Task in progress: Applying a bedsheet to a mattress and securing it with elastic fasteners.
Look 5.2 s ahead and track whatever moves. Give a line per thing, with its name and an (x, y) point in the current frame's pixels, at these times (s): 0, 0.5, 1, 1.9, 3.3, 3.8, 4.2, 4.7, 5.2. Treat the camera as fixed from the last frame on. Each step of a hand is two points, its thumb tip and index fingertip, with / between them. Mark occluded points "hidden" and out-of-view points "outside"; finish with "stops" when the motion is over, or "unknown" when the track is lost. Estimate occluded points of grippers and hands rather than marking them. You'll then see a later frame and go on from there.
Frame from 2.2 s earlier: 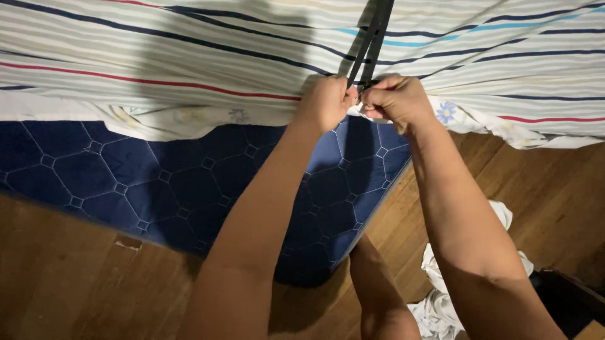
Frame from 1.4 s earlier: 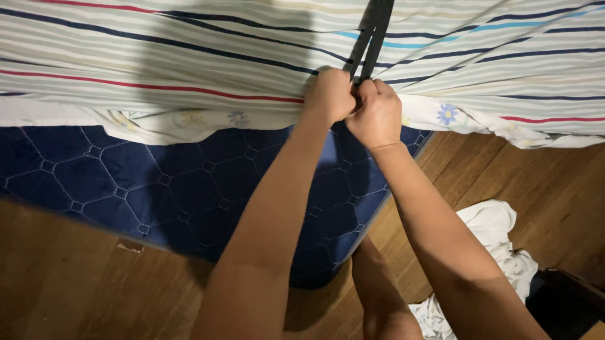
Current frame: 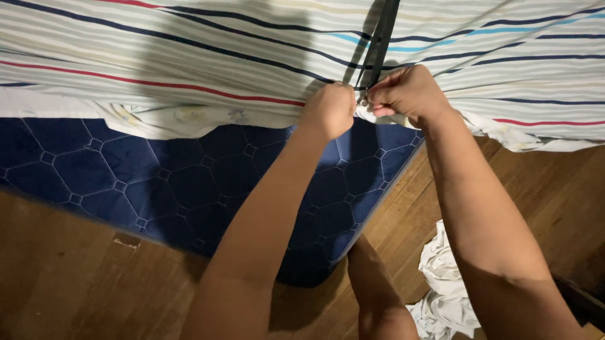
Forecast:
black elastic sheet fastener with metal clips: (380, 43) (374, 45) (372, 44) (362, 49) (373, 44) (372, 34) (377, 29) (403, 22) (416, 21)
white floral bedsheet: (255, 117) (253, 119) (255, 117) (256, 118) (269, 116) (252, 122) (252, 122) (252, 122) (265, 116)
left hand: (348, 107)/(352, 107) (345, 101)/(344, 98) (344, 97)/(345, 99) (343, 91)/(340, 95) (355, 108)/(340, 97) (344, 74)/(340, 86) (341, 79)/(344, 93) (365, 62)/(372, 76) (290, 147)/(284, 127)
right hand: (369, 99)/(369, 94) (356, 105)/(359, 106) (366, 98)/(368, 99) (355, 101)/(357, 102) (352, 106)/(370, 89) (372, 95)/(370, 93) (353, 85)/(350, 89) (354, 93)/(361, 82) (360, 87)/(364, 90)

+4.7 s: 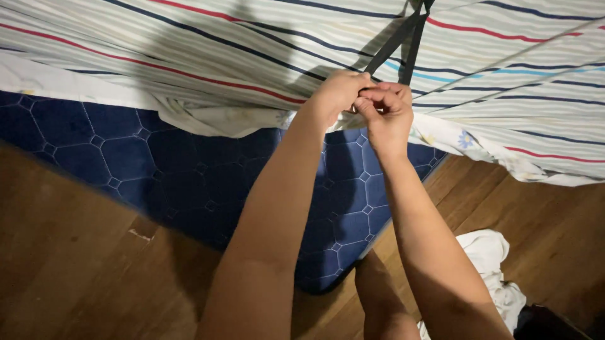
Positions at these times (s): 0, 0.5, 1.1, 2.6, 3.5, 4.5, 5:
black elastic sheet fastener with metal clips: (405, 40) (416, 39) (442, 41) (439, 66) (396, 72) (399, 76) (391, 75)
white floral bedsheet: (260, 119) (273, 118) (276, 127) (331, 137) (261, 117) (261, 108) (253, 105)
left hand: (367, 75)/(374, 89) (291, 151)/(287, 132) (261, 123)/(269, 115) (305, 132)/(310, 126) (322, 129)/(318, 126) (318, 103)/(317, 102) (312, 92)/(319, 91)
right hand: (356, 103)/(363, 93) (362, 97)/(366, 100) (387, 86)/(390, 90) (384, 102)/(385, 104) (390, 83)/(388, 85) (391, 86)/(390, 89) (386, 85)/(384, 89)

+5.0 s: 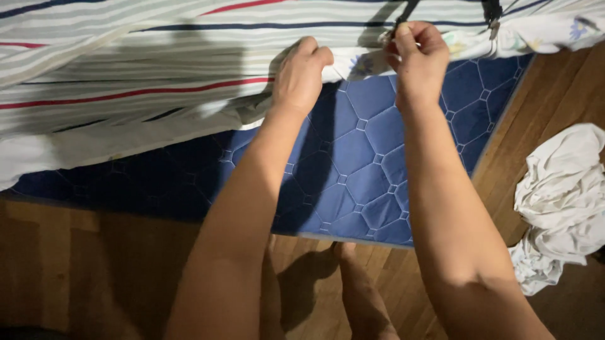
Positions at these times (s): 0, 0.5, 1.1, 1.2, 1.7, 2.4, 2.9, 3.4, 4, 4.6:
black elastic sheet fastener with metal clips: (406, 11) (391, 18) (374, 31) (368, 34) (364, 36) (362, 38) (365, 35) (359, 36) (366, 39) (365, 39)
white floral bedsheet: (253, 110) (257, 112) (249, 118) (246, 119) (251, 118) (253, 119) (252, 121) (254, 119) (255, 123) (250, 127)
left hand: (318, 62)/(325, 58) (333, 63)/(331, 65) (332, 66)/(335, 67) (340, 71)/(337, 69) (338, 65)/(339, 66) (341, 60)/(343, 61) (342, 66)/(345, 66) (344, 62)/(344, 64) (341, 75)/(340, 72) (351, 74)/(340, 69)
right hand: (403, 27)/(401, 31) (388, 31)/(387, 35) (368, 52)/(373, 53) (367, 54)/(371, 53) (361, 58)/(366, 54) (361, 67)/(365, 63) (375, 52)/(372, 51) (367, 65)/(364, 57) (351, 87)/(351, 79) (355, 96)/(345, 79)

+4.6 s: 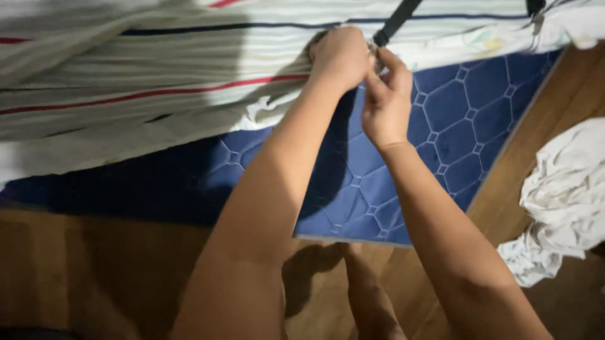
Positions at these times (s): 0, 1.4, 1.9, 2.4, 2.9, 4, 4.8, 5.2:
black elastic sheet fastener with metal clips: (399, 19) (497, 46) stops
white floral bedsheet: (260, 111) (155, 143) (216, 121) (222, 118) (220, 126) (245, 139) (212, 172) (225, 193)
left hand: (371, 61)/(358, 56) (215, 136)/(211, 104) (146, 121)/(139, 91) (26, 51)/outside (124, 21)/(79, 18) (123, 147)/(88, 144) (154, 198)/(166, 203) (167, 232)/(159, 217)
right hand: (374, 85)/(364, 66) (226, 109)/(221, 103) (265, 102)/(269, 95) (253, 104)/(257, 106) (236, 110)/(231, 110) (203, 144)/(204, 149) (93, 188)/(115, 167) (160, 216)/(170, 212)

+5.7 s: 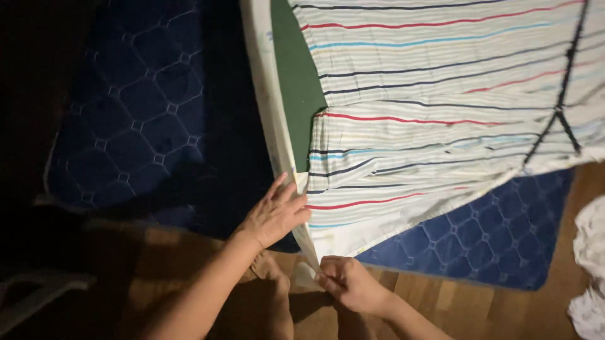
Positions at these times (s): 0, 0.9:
white floral bedsheet: (342, 240) (313, 229)
left hand: (297, 215)/(309, 212) (284, 249)/(289, 243)
right hand: (317, 275)/(331, 279) (326, 246)/(329, 219)

